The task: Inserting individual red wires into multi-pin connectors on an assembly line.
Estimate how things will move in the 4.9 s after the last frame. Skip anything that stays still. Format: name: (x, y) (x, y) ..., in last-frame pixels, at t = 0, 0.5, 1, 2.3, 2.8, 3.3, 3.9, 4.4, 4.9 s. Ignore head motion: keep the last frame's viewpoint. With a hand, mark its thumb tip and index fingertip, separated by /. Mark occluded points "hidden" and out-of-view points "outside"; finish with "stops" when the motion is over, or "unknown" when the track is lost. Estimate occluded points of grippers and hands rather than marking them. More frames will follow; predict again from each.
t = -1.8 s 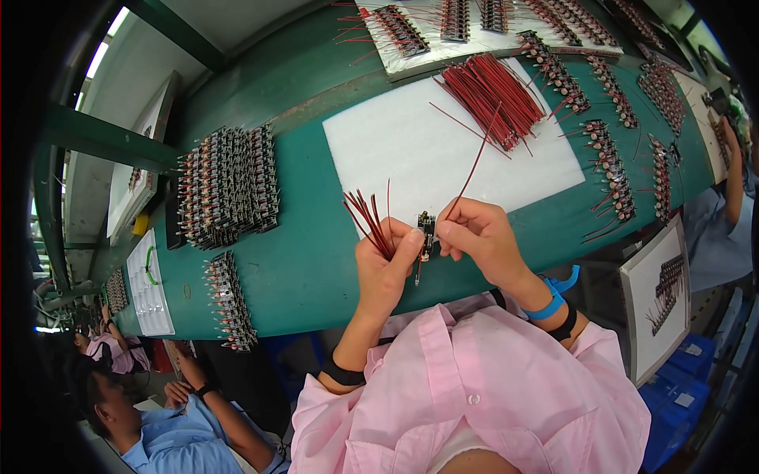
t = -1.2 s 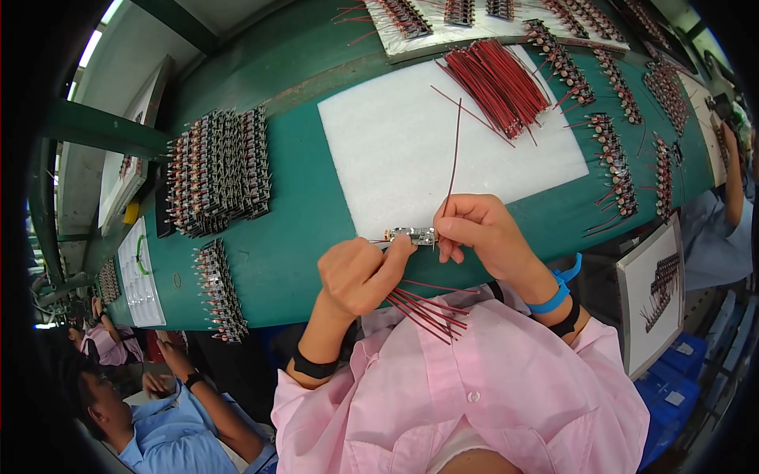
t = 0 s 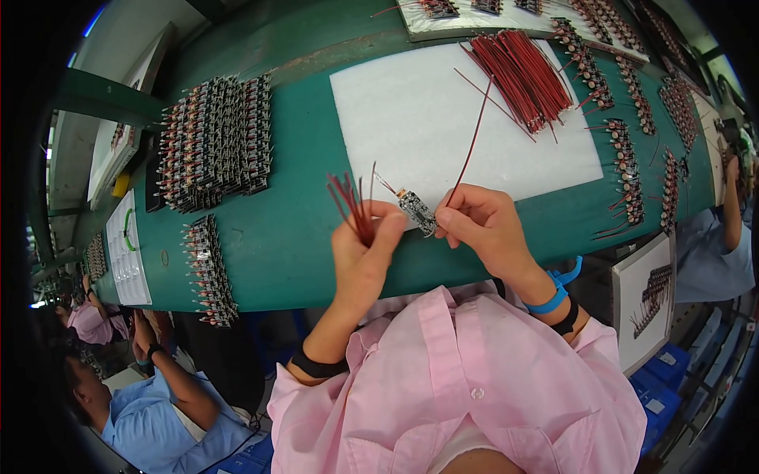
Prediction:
single red wire: (474, 137) (488, 147) (492, 160) (487, 162) (487, 162) (484, 164) (477, 159) (478, 157) (473, 168)
right hand: (439, 217)/(441, 227) (445, 206)/(445, 216) (441, 209)/(438, 209) stops

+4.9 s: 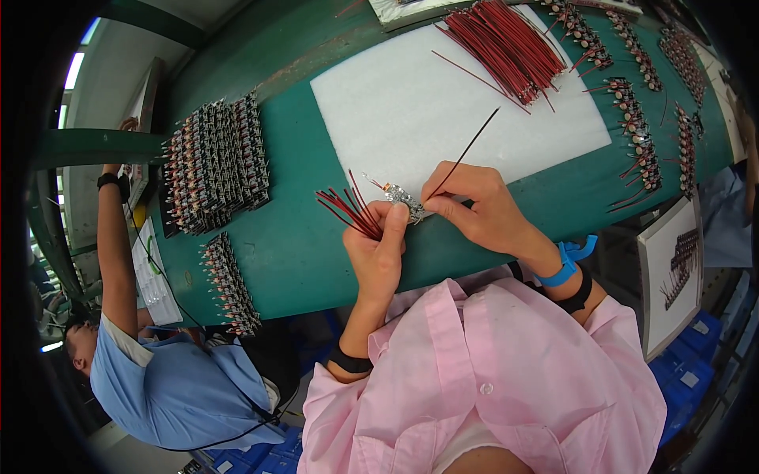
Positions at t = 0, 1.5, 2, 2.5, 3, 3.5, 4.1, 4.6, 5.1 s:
small circuit board: (403, 201) (396, 199) (399, 197) (385, 198) (400, 220) (450, 219) (419, 213) (431, 215) (433, 216)
single red wire: (465, 152) hidden (420, 107) (423, 107) (452, 113) (458, 113) (470, 133) (480, 150) (479, 142)
small bunch of red wires: (353, 213) (345, 214) (350, 210) (348, 200) (396, 270) (410, 272) (369, 220) (386, 212) (385, 213)
left hand: (401, 205)/(401, 220) (392, 204)/(394, 217) (394, 203)/(393, 216) (386, 201)/(385, 214) (396, 221)/(390, 214) (424, 230)/(418, 224) (409, 213)/(407, 224) (422, 212)/(420, 225) (424, 213)/(422, 224)

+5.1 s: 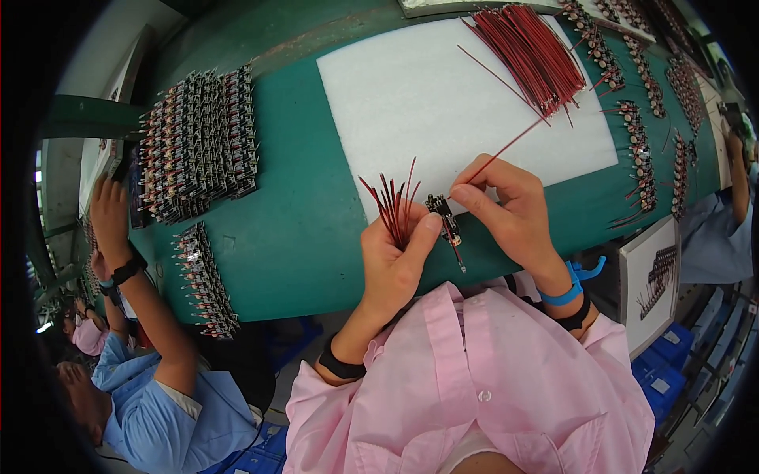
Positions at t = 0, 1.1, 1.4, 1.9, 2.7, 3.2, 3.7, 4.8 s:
single red wire: (504, 148) (504, 121) (504, 124) (496, 139) (475, 115) (468, 130) (469, 146) (407, 113)

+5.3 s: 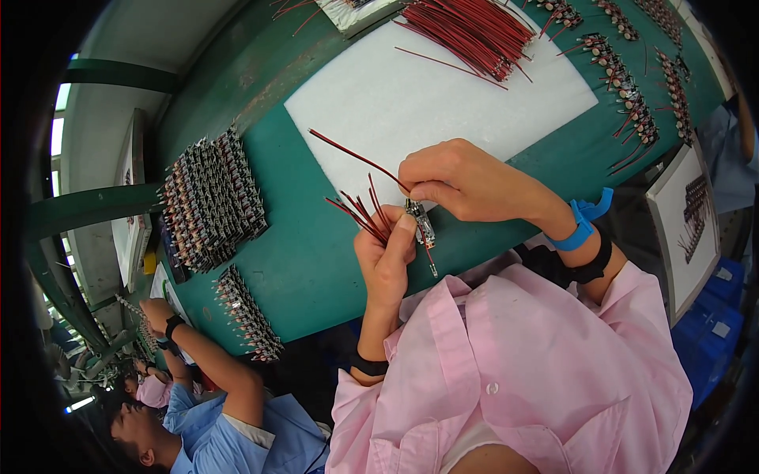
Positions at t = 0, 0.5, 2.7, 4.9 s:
single red wire: (359, 156) (374, 123) (378, 141) hidden

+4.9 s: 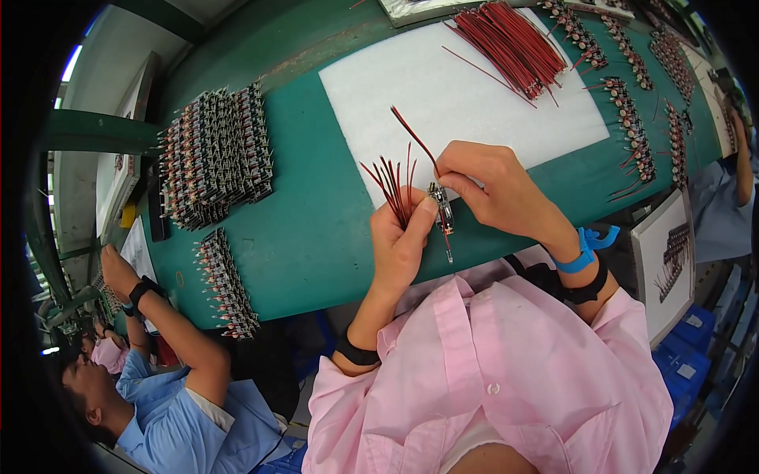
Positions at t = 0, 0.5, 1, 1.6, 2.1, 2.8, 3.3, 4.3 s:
small circuit board: hidden (443, 207) (442, 207) (440, 207) (400, 197) hidden hidden hidden
single red wire: hidden hidden (449, 155) (440, 78) (496, 86) (490, 85) stops
small bunch of red wires: hidden (396, 193) (391, 196) (386, 200) (346, 189) (421, 16) (417, 19) (348, 263)

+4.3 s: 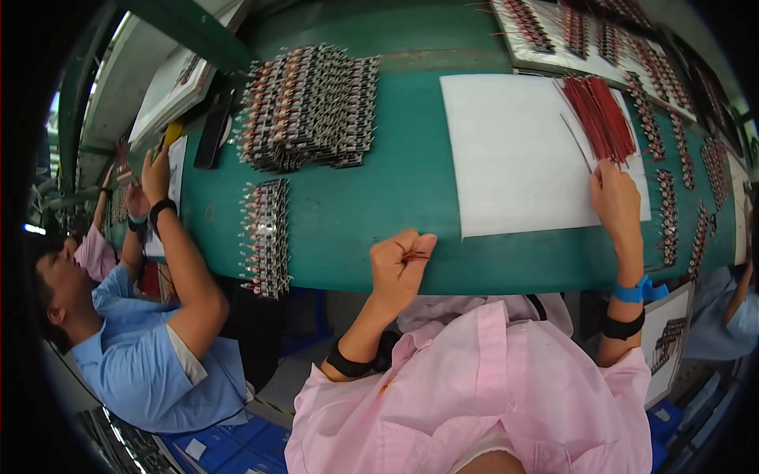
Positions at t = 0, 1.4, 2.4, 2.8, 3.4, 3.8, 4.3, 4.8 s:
single red wire: (578, 142) (607, 179) (601, 190) (579, 152) hidden hidden hidden hidden
small bunch of red wires: (415, 255) (241, 217) (402, 154) (491, 98) (552, 128) (352, 213) (349, 234) (448, 195)
strip of circuit boards: (268, 237) (273, 236) (419, 191) (483, 143) (538, 159) stops
thick bunch of red wires: hidden hidden hidden hidden hidden hidden (605, 120) (630, 97)
single red wire: (578, 122) (610, 174) (607, 186) (582, 148) hidden hidden hidden hidden
left hand: (423, 238)/(408, 259) (253, 233)/(246, 237) (400, 170)/(390, 171) (482, 121)/(461, 125) (575, 150)/(562, 179) (383, 194)/(407, 217) (393, 211)/(400, 243) (495, 202)/(494, 225)
right hand: (591, 176)/(602, 174) (594, 198)/(596, 205) (592, 196)/(592, 202) (586, 196)/(583, 198) (572, 224)/(569, 222) (618, 144)/(623, 144) (616, 126)/(624, 128) (630, 132)/(624, 129)

